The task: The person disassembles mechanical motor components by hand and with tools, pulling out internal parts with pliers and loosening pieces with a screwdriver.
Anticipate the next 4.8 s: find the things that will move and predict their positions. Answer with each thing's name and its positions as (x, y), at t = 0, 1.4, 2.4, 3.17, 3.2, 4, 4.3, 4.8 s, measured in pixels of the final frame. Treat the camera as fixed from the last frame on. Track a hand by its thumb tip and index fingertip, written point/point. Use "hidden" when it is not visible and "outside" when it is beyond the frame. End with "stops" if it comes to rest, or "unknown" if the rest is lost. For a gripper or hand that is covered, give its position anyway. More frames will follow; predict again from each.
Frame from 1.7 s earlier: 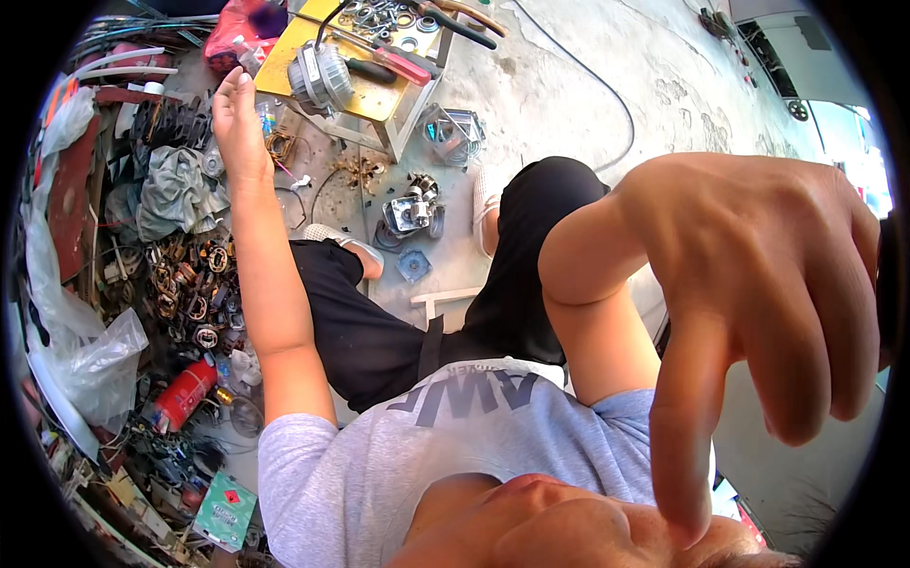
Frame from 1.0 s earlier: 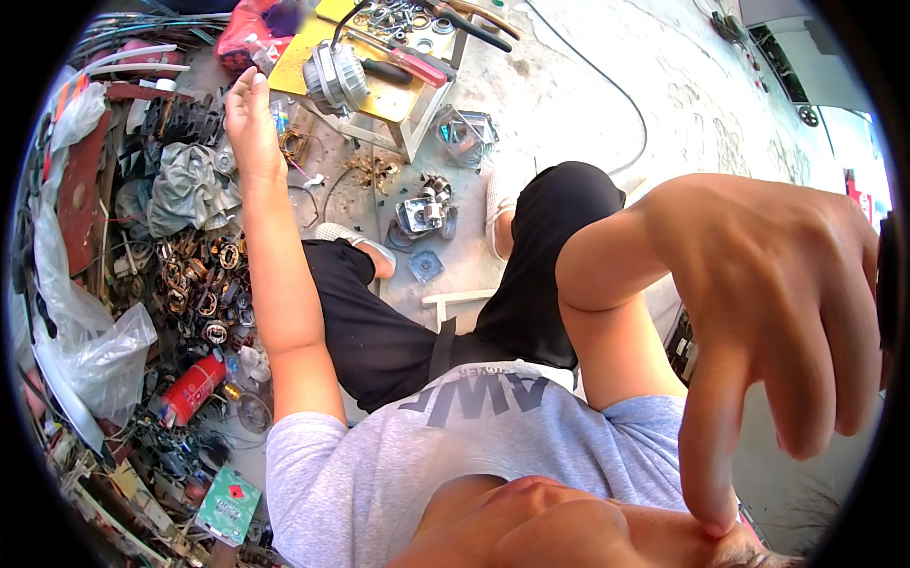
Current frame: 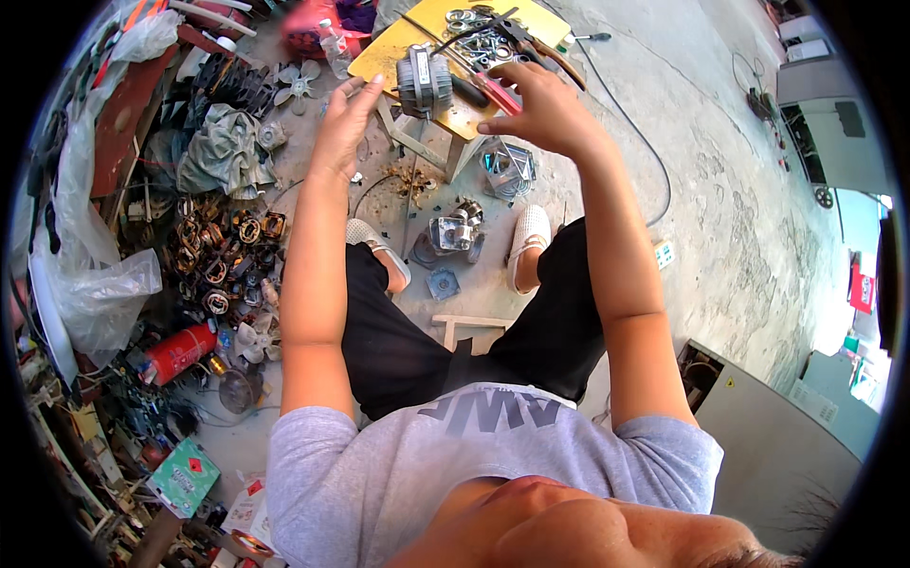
copper-wound stator with black cable: (422, 80) (418, 93) (415, 96) (410, 97) (410, 97) (399, 87) (405, 88) (418, 92)
silver motor end plate with rotor: (405, 81) (399, 93) (395, 95) (389, 92) (389, 92) (379, 83) (383, 80) (398, 95)
left hand: (378, 74)/(370, 78) (396, 87)/(410, 91) (397, 89)/(412, 86) (391, 83)/(413, 87) (392, 84)/(414, 88) (380, 85)/(401, 83) (385, 82)/(403, 81) (398, 80)/(422, 82)
right hand: (482, 126)/(498, 72) (437, 128)/(432, 55) (459, 123)/(436, 51) (453, 102)/(442, 47) (454, 100)/(443, 49) (419, 111)/(431, 46) (440, 122)/(431, 43) (436, 139)/(431, 40)

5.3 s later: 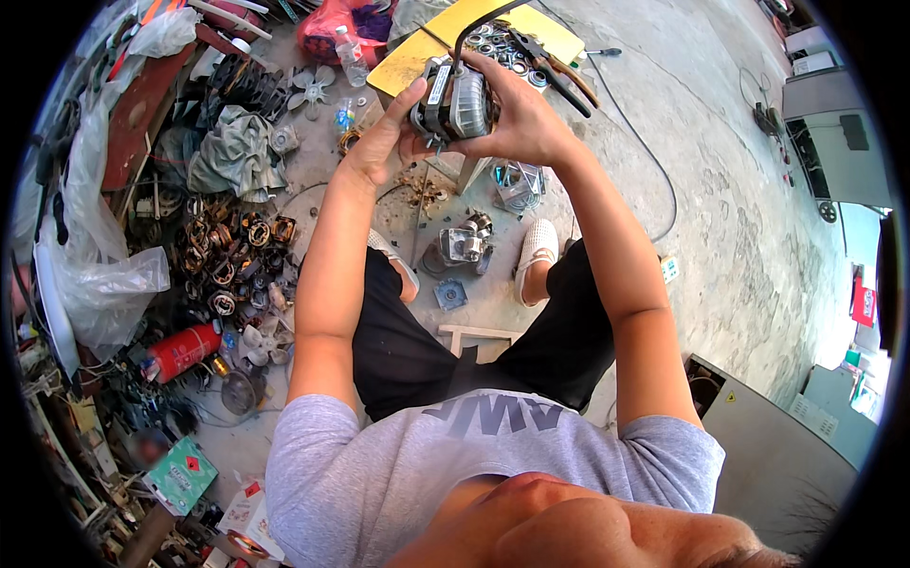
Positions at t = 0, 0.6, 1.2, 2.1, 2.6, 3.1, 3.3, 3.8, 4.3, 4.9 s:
copper-wound stator with black cable: (442, 99) (518, 44) (574, 35) (602, 30) (591, 32) (576, 38) (574, 43) (533, 69) (451, 105) (403, 97)
ribbed gray motor end cover: (471, 102) (548, 49) (600, 45) (625, 44) (617, 43) (603, 48) (604, 51) (567, 74) (498, 113) (486, 105)
silver motor end plate with rotor: (422, 105) (449, 81) (462, 49) (490, 41) (471, 40) (391, 62) (407, 67) (425, 64) (407, 55) (407, 55)
left hand: (418, 83)/(445, 93) (413, 52)/(463, 82) (445, 17)/(464, 57) (491, 45)/(439, 27) (470, 8)/(455, 41) (359, 44)/(393, 64) (373, 46)/(383, 65) (420, 52)/(388, 28) (480, 161)/(449, 67) (370, 94)/(405, 70)
right hand: (461, 148)/(461, 51) (504, 77)/(542, 13) (560, 57)/(596, 22) (588, 47)/(622, 15) (576, 50)/(609, 18) (577, 51)/(579, 25) (585, 47)/(561, 35) (572, 76)/(516, 56) (487, 120)/(472, 75) (496, 101)/(463, 89)

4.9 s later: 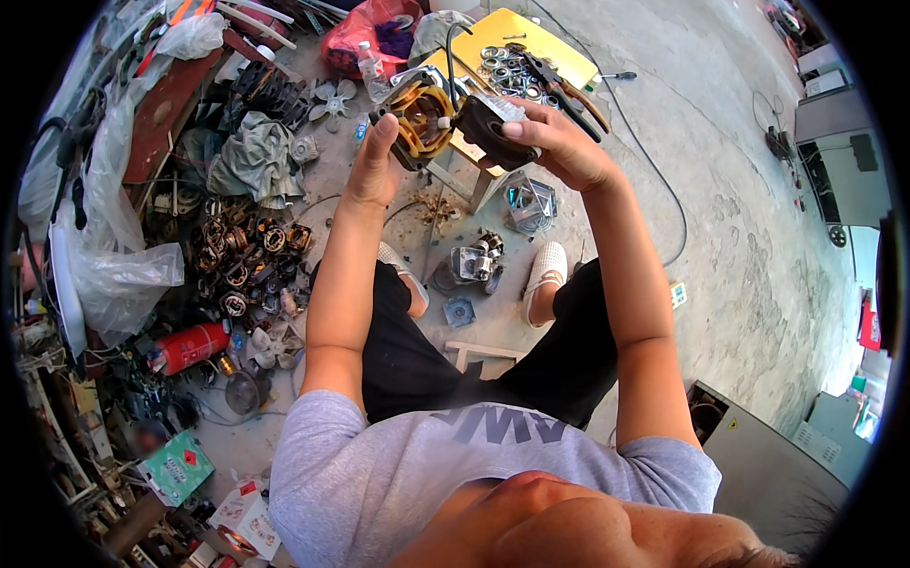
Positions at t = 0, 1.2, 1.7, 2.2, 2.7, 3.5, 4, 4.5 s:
copper-wound stator with black cable: (418, 118) (407, 122) (408, 112) (447, 134) (395, 125) (441, 142) (448, 135) (384, 122)
ribbed gray motor end cover: (496, 129) (462, 147) (458, 155) (475, 177) (443, 159) (474, 125) (514, 130) (603, 84)
left hand: (386, 115)/(421, 91) (363, 93)/(422, 80) (416, 122)/(423, 73) (467, 151)/(460, 92) (356, 93)/(419, 87) (424, 107)/(450, 103) (474, 147)/(480, 121) (354, 97)/(384, 92)
right hand: (505, 125)/(476, 112) (460, 185)/(466, 99) (456, 203)/(461, 109) (474, 208)/(474, 142) (477, 195)/(436, 144) (482, 134)/(494, 100) (506, 140)/(508, 108) (597, 83)/(612, 73)

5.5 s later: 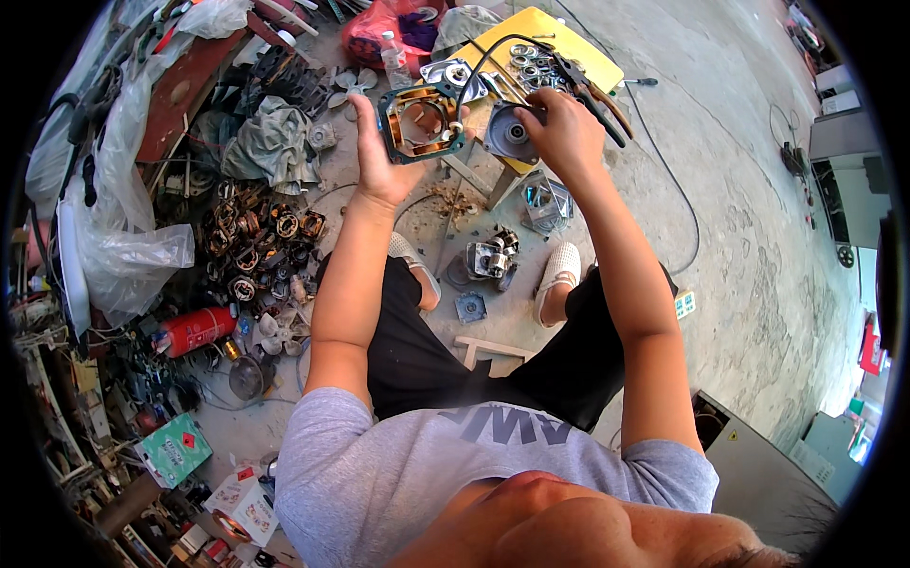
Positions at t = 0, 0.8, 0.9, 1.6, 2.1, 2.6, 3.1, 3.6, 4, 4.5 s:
copper-wound stator with black cable: (421, 122) (421, 131) (435, 142) (381, 132) (405, 140) (411, 143) (412, 142) (426, 144) (440, 142) (434, 133)
left hand: (345, 96)/(441, 90) (362, 100)/(430, 93) (387, 110)/(441, 105) (311, 114)/(397, 95) (348, 107)/(429, 102) (353, 105)/(429, 107) (358, 107)/(432, 107) (373, 105)/(444, 106) (385, 105)/(450, 107) (380, 101)/(448, 97)
right hand: (519, 111)/(534, 103) (505, 96)/(500, 99) (482, 104)/(472, 117) (474, 155)/(466, 164) (469, 163)/(478, 150) (480, 168)/(483, 158) (467, 166)/(468, 160) (483, 158)/(477, 144) (479, 160)/(484, 154) (493, 157)/(483, 145)

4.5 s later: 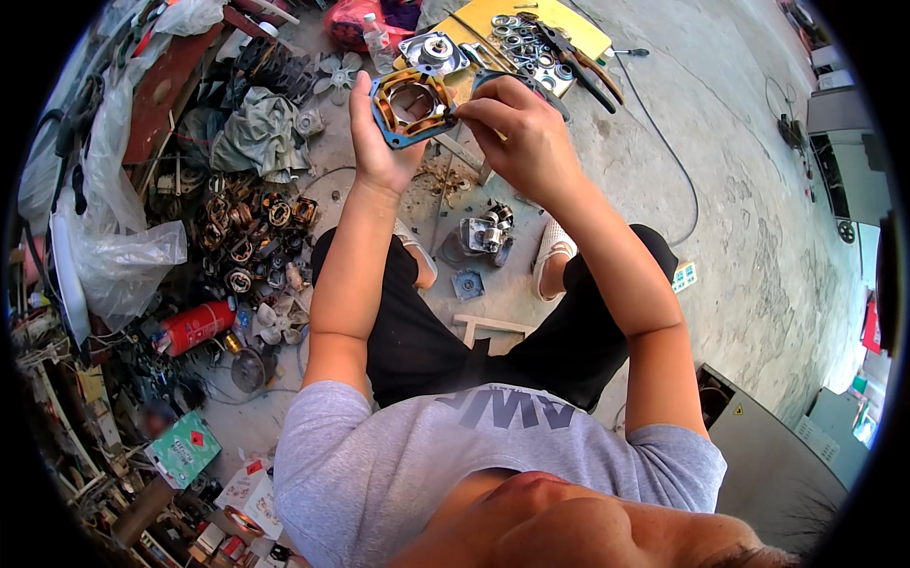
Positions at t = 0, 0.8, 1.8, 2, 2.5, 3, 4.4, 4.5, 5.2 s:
copper-wound stator with black cable: (412, 105) (420, 107) (422, 111) (423, 113) (411, 107) (421, 113) (442, 108) (441, 108) (447, 73)
left hand: (357, 79)/(426, 69) (360, 79)/(431, 76) (362, 81)/(429, 77) (361, 80)/(429, 74) (346, 81)/(419, 74) (358, 85)/(432, 77) (406, 74)/(457, 74) (406, 74)/(457, 74) (425, 88)/(437, 63)
right hand: (474, 125)/(462, 113) (481, 124)/(480, 104) (470, 123)/(481, 121) (463, 128)/(474, 127) (474, 120)/(477, 108) (467, 131)/(469, 118) (488, 107)/(482, 94) (489, 108)/(483, 96) (483, 103)/(486, 86)

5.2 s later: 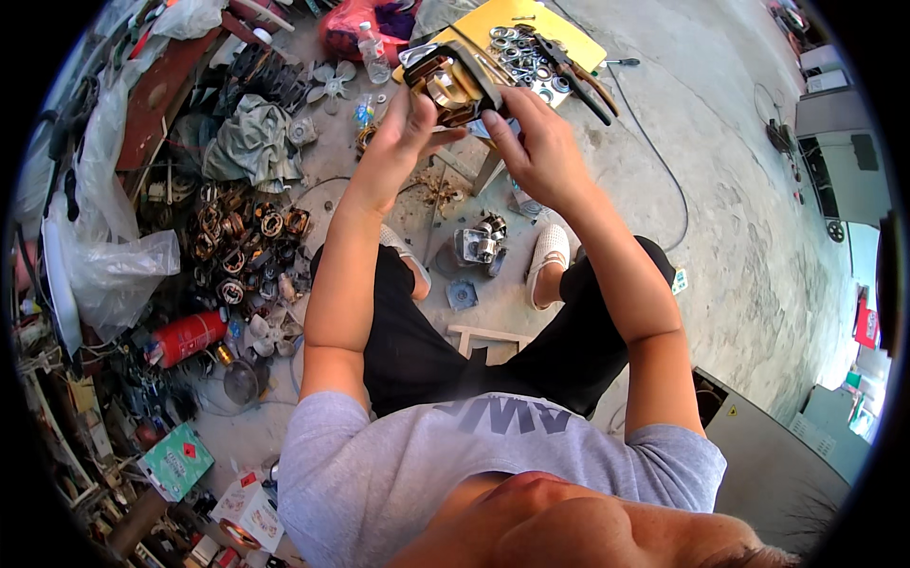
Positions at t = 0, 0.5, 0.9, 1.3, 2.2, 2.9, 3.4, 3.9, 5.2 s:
copper-wound stator with black cable: (451, 85) (416, 83) (335, 81) (282, 93) (404, 96) (359, 96) (368, 94) (370, 96) (341, 92)
pliers with black and brown handles: (574, 75) (574, 75) (574, 75) (574, 75) (572, 62) (464, 154) (458, 176) (462, 177) (454, 156)
left hand: (431, 101)/(439, 75) (409, 112)/(392, 52) (301, 92)/(328, 59) (248, 105)/(284, 72) (336, 78)/(416, 63) (281, 105)/(353, 50) (302, 109)/(352, 50) (359, 114)/(351, 51) (289, 84)/(328, 57)
right hand: (486, 117)/(488, 99) (453, 129)/(428, 145) (443, 173)/(439, 194) (475, 194)/(476, 184) (587, 96)/(599, 67) (475, 205)/(458, 191) (468, 216)/(462, 204) (470, 212)/(462, 183) (482, 198)/(480, 166)

